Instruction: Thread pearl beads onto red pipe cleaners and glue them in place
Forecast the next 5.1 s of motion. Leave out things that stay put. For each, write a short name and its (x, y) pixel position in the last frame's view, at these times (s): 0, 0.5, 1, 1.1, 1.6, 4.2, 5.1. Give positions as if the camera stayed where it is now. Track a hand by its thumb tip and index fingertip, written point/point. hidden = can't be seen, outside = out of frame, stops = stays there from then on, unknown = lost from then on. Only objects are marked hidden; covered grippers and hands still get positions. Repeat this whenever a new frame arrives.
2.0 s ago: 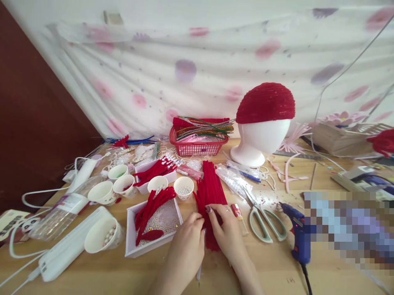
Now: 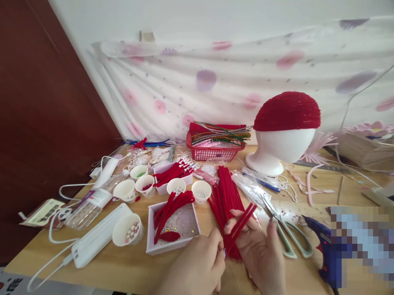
red pipe cleaner stems: (236, 233) (236, 204) (234, 202) (233, 203) (230, 226) hidden (197, 287)
large white pearl bead: hidden hidden hidden hidden (185, 209) hidden (180, 279)
left hand: (222, 254)/(224, 262) (173, 189)/(182, 195) (181, 196)/(178, 198) (182, 195)/(178, 198) (187, 195)/(188, 204) (192, 220)/(193, 232) (195, 227)/(200, 242)
right hand: (267, 218)/(228, 215) (235, 199)/(228, 205) (232, 197)/(226, 204) (231, 198)/(226, 205) (225, 216)/(218, 223) unknown

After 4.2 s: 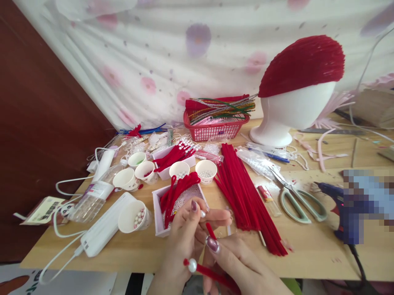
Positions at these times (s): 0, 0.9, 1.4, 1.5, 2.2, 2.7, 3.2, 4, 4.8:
red pipe cleaner stems: hidden (214, 265) (206, 254) (206, 252) (245, 206) (252, 196) (245, 200) (216, 207) (217, 217)
large white pearl bead: hidden (194, 260) (191, 247) (191, 245) (232, 194) (239, 180) (228, 187) (196, 193) hidden
large white pearl bead: (203, 214) (205, 220) (203, 223) (203, 221) (242, 190) (248, 179) (250, 189) (222, 198) (209, 210)
small white pearl bead: hidden hidden hidden hidden hidden hidden (201, 171) (189, 188) (193, 206)
left hand: (200, 199)/(202, 211) (205, 206)/(212, 220) (204, 211)/(210, 220) (201, 210)/(207, 217) (222, 173)/(218, 168) (222, 175)/(217, 170) (207, 159)/(205, 176) (189, 181)/(191, 189) (195, 203)/(192, 203)

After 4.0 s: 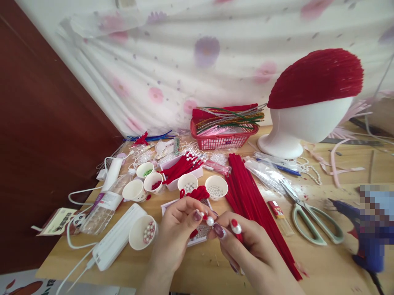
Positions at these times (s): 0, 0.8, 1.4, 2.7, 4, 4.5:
red pipe cleaner stems: (231, 238) (232, 247) (219, 245) (220, 234) (224, 242) (224, 243)
large white pearl bead: (210, 221) hidden hidden (215, 222) (218, 227) (218, 228)
large white pearl bead: (237, 229) (223, 238) (210, 235) (210, 230) (214, 237) (214, 238)
small white pearl bead: (203, 216) (206, 234) hidden (204, 214) (207, 218) (207, 220)
small white pearl bead: hidden hidden (198, 212) (205, 227) (208, 234) (208, 235)
left hand: (204, 211)/(204, 216) (208, 231)/(206, 232) (201, 211)/(197, 207) (207, 215)/(203, 211) (210, 218)/(208, 217) (211, 222)/(207, 219)
right hand: (216, 224)/(221, 251) (215, 242)/(221, 270) (215, 238)/(213, 246) (223, 221)/(218, 236) (227, 226)/(221, 239) (227, 228)/(222, 240)

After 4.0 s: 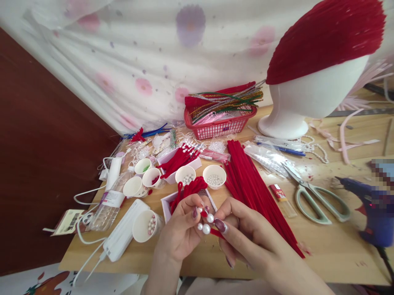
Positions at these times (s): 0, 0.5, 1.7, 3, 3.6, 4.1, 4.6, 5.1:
red pipe cleaner stems: (216, 233) (216, 234) (217, 239) (223, 236) (219, 222) (217, 218) (223, 206) (271, 200)
large white pearl bead: (210, 218) (211, 220) (212, 222) (218, 219) (211, 212) (211, 209) (214, 197) (261, 192)
large white pearl bead: (206, 229) (206, 230) (206, 234) (211, 233) (222, 209) (221, 205) (223, 193) (273, 189)
small white pearl bead: (199, 211) (199, 212) (204, 213) (212, 214) (207, 208) (207, 205) (210, 192) (257, 189)
small white pearl bead: (200, 226) (200, 227) (200, 231) (205, 231) (220, 204) (220, 200) (224, 188) (273, 185)
left hand: (201, 210)/(201, 209) (202, 214)/(200, 211) (206, 213)/(202, 212) (215, 216)/(214, 208) (212, 211)/(211, 205) (211, 206)/(211, 203) (220, 199)/(220, 188) (263, 188)/(259, 188)
right hand: (218, 217)/(215, 229) (218, 220)/(216, 231) (218, 224)/(218, 236) (224, 218)/(225, 232) (217, 217)/(219, 224) (213, 213)/(218, 219) (219, 202)/(226, 207) (271, 193)/(272, 202)

